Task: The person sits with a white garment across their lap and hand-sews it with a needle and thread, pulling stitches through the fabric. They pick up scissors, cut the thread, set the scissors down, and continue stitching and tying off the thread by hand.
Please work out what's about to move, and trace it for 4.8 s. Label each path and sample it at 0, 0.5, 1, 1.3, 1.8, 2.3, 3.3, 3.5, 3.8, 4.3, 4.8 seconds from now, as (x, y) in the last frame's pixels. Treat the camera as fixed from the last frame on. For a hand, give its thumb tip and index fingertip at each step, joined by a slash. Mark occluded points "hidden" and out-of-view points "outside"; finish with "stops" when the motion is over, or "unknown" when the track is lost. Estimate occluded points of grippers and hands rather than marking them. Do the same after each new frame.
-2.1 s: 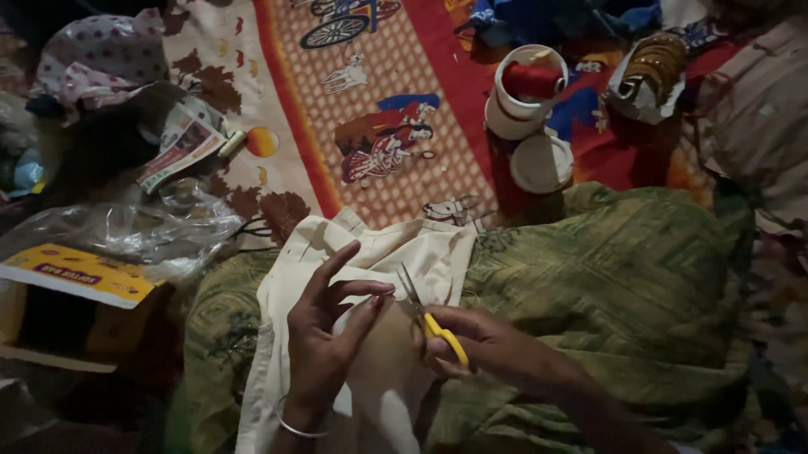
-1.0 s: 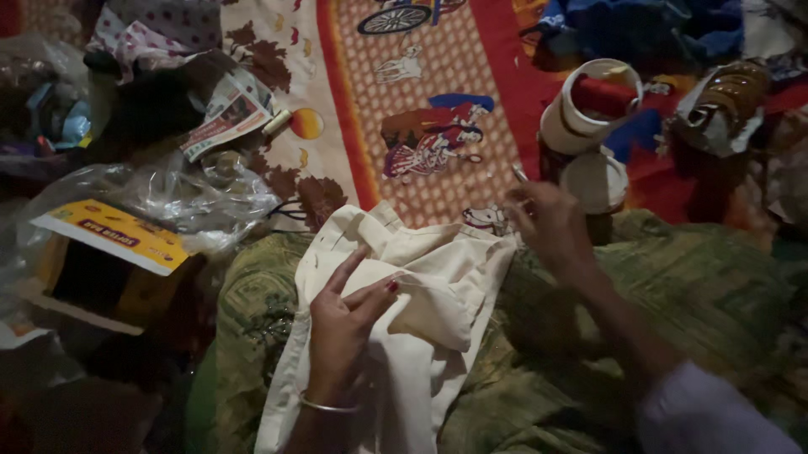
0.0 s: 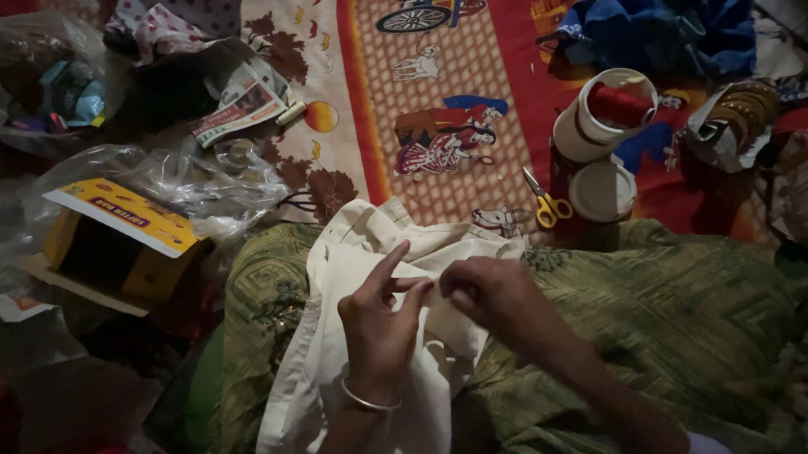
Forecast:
yellow-handled scissors: (544, 202) (544, 202) (544, 202) (544, 202) (544, 202) (544, 202) (544, 202) (541, 200) (543, 209) (483, 308) (446, 320)
sewing needle with thread: (436, 281) (442, 276) (443, 275) (443, 274) (453, 277) (447, 286) (428, 263) (429, 266) (411, 269) stops
left hand: (425, 282)/(403, 239) (432, 276)/(427, 252) (442, 287)/(440, 272) (433, 285)/(441, 274) (453, 282)/(446, 280) (432, 285)/(430, 283) (425, 264)/(423, 260) (426, 272)/(420, 266) (407, 275)/(406, 269) (409, 272)/(410, 269) (406, 276)/(404, 275)
right hand: (450, 294)/(448, 288) (457, 279)/(454, 292) (455, 284)/(452, 278) (458, 283)/(457, 280) (466, 283)/(460, 278) (463, 293)/(457, 288) (544, 214)/(547, 207) (543, 211)/(547, 203) (554, 213)/(561, 210) (488, 303)/(459, 307) (445, 338)/(434, 327)

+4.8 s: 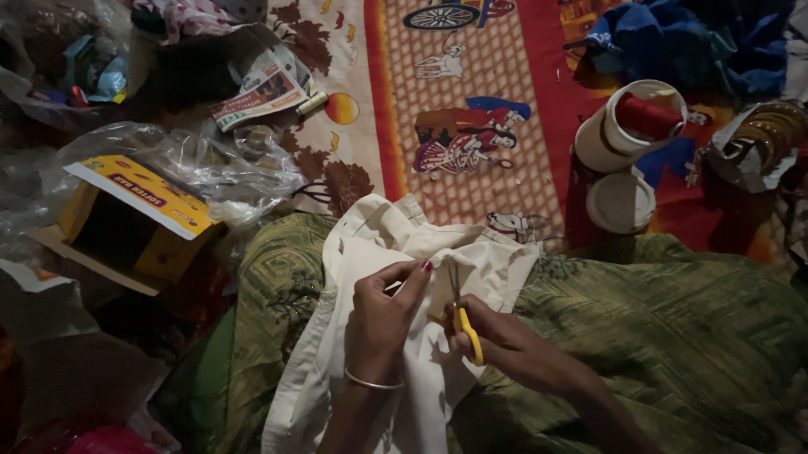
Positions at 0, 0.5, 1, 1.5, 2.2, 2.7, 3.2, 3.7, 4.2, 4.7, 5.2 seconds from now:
yellow-handled scissors: (462, 318) (457, 318) (456, 307) (493, 280) (466, 275) (522, 184) (508, 172) (506, 178) stops
white garment: (404, 318) (404, 318) (404, 318) (404, 318) (404, 318) (404, 318) (407, 305) (418, 297) stops
left hand: (422, 272)/(420, 272) (426, 267)/(426, 265) (431, 270)/(429, 264) (431, 269)/(429, 263) (439, 275)/(445, 275) (421, 270)/(422, 273) (434, 249)/(416, 220) (463, 203)/(465, 202) (434, 176)/(435, 168) (455, 189)/(450, 187) (455, 189)/(449, 171)
right hand: (459, 336)/(447, 325) (452, 340)/(446, 331) (453, 325)/(446, 323) (484, 295)/(475, 279) (456, 283)/(467, 256) (514, 188)/(522, 178) (499, 186)/(501, 179) (494, 194)/(497, 187) (494, 194)/(498, 190) (492, 196)/(497, 189) (490, 200)/(495, 192)

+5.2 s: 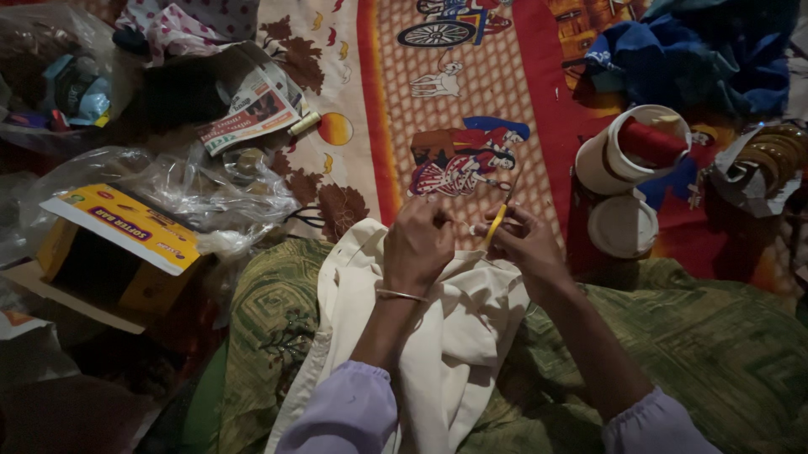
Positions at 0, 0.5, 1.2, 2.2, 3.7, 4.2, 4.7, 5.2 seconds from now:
yellow-handled scissors: (501, 212) (504, 212) (534, 194) (542, 189) stops
sewing needle with thread: hidden hidden hidden (490, 233) (529, 243) (507, 239) (482, 252) (491, 281)
left hand: (449, 221)/(442, 202) (448, 224)/(447, 220) (412, 205)/(406, 207) (486, 233)/(482, 218) (491, 256)/(500, 251) (439, 255)/(450, 254) (439, 256)/(451, 257) (431, 244)/(441, 241)
right hand: (485, 230)/(489, 220) (490, 231)/(492, 221) (532, 203)/(547, 196) (522, 230)/(531, 222) (585, 197)/(565, 202) (562, 226)/(552, 211) (510, 248)/(505, 248) (507, 288)/(507, 286)

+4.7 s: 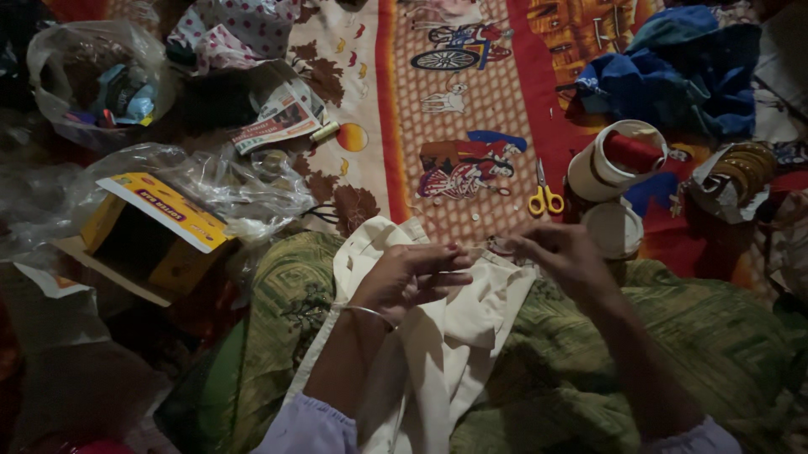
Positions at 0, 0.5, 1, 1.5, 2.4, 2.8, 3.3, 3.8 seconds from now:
sewing needle with thread: (486, 247) (494, 276) (475, 313) (480, 325) (538, 229) (534, 225) stops
left hand: (445, 248)/(456, 250) (438, 237)/(447, 236) (421, 220)/(429, 217) (419, 215)/(420, 207) (447, 261)/(423, 270) (469, 276)/(427, 273) (466, 263)/(448, 239) (434, 249)/(427, 244)
right hand: (513, 243)/(507, 245) (508, 285)/(508, 284) (489, 320)/(488, 317) (491, 331)/(493, 332) (558, 231)/(549, 237) (552, 226)/(542, 229) (558, 225)/(545, 229) (558, 225)/(549, 232)

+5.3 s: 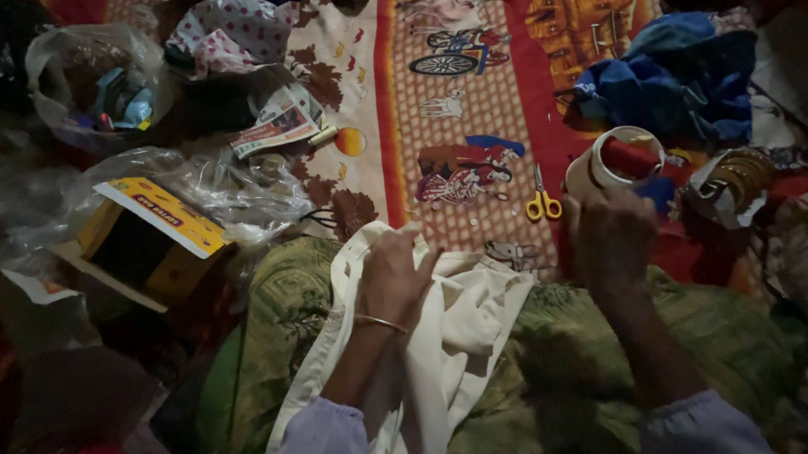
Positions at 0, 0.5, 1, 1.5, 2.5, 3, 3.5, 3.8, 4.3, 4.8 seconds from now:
white garment: (409, 334) (430, 346) (437, 351) (412, 343) stops
sewing needle with thread: (561, 199) (472, 214) (465, 227) (487, 295) (500, 307) (482, 318) (483, 322) stops
left hand: (438, 249)/(418, 234) (475, 329)/(465, 304) (463, 349)/(465, 312) (457, 355)/(475, 324) (475, 331)/(478, 323) (473, 329)/(481, 324) (476, 330)/(480, 327) (479, 338)/(480, 334) stops
right hand: (565, 203)/(589, 210) (477, 227)/(474, 212) (467, 232)/(469, 231) (494, 302)/(487, 305) (522, 319)/(511, 309) (498, 330)/(491, 316) (491, 329)/(490, 313) (514, 305)/(495, 291) (501, 331)/(496, 328) (503, 327)/(497, 323)

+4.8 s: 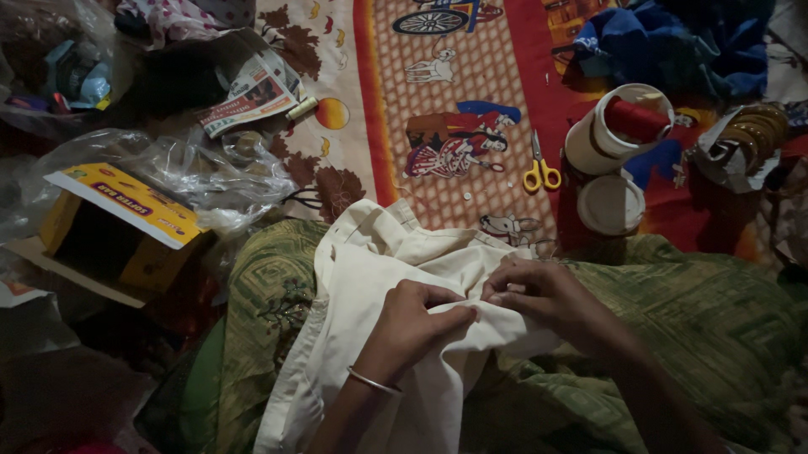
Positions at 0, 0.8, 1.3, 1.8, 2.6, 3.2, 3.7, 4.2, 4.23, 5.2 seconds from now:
white garment: (398, 322) (397, 322) (397, 322) (397, 323) (398, 311) (406, 303) (395, 314) (397, 319) stops
small white button: (467, 195) (467, 195) (467, 195) (467, 195) (467, 195) (481, 235) (493, 270) (486, 292) (487, 293) hidden
left hand: (469, 310)/(468, 311) (468, 309)/(465, 301) (466, 305)/(465, 301) (464, 309)/(472, 312) (457, 237)/(453, 249) (454, 250)/(459, 246) (465, 281)/(469, 279) (465, 294)/(472, 293) (467, 294)/(472, 293) (464, 302)/(462, 301)
right hand: (494, 303)/(489, 298) (492, 305)/(485, 304) (491, 303)/(485, 302) (494, 307)/(483, 312) (480, 222)/(484, 216) (476, 208)/(476, 204) (505, 275)/(500, 273) (492, 296)/(491, 295) (491, 296)/(489, 295) (490, 301)/(480, 298)

